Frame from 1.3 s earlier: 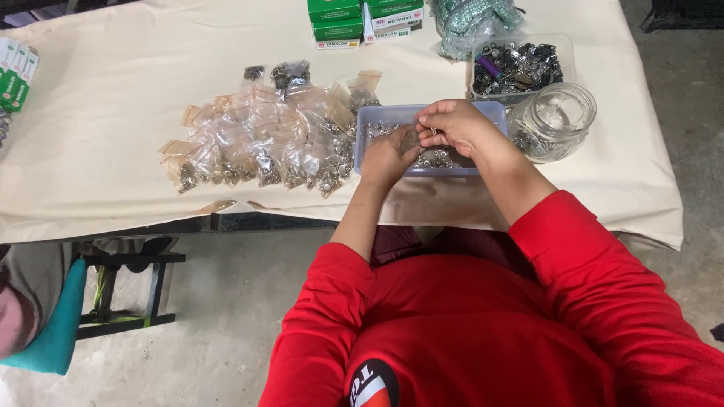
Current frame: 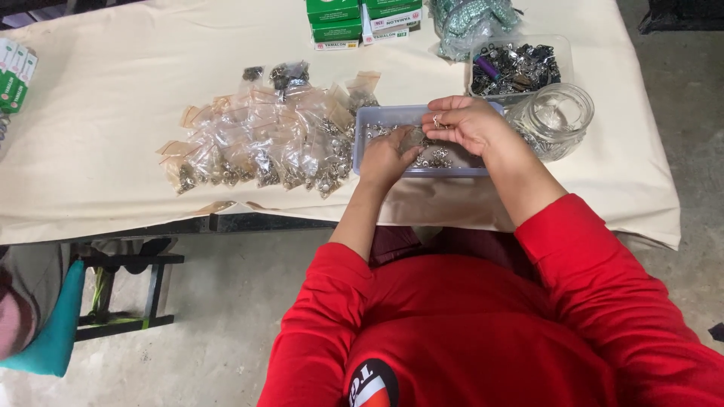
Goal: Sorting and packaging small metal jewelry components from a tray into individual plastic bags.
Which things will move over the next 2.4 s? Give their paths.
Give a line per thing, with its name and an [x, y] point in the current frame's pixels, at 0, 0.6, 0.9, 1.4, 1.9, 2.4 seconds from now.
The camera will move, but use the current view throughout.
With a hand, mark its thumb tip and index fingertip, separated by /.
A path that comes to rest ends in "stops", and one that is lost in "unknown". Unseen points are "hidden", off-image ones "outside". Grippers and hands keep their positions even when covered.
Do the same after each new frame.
bunch of small silver jewelry components: [437, 123] [425, 126] [427, 129] [433, 123] [422, 133] hidden
right hand: [438, 119]/[430, 107] [429, 124]/[420, 115] [426, 130]/[422, 119] [432, 117]/[423, 107] [424, 125]/[417, 116] [421, 123]/[416, 119]

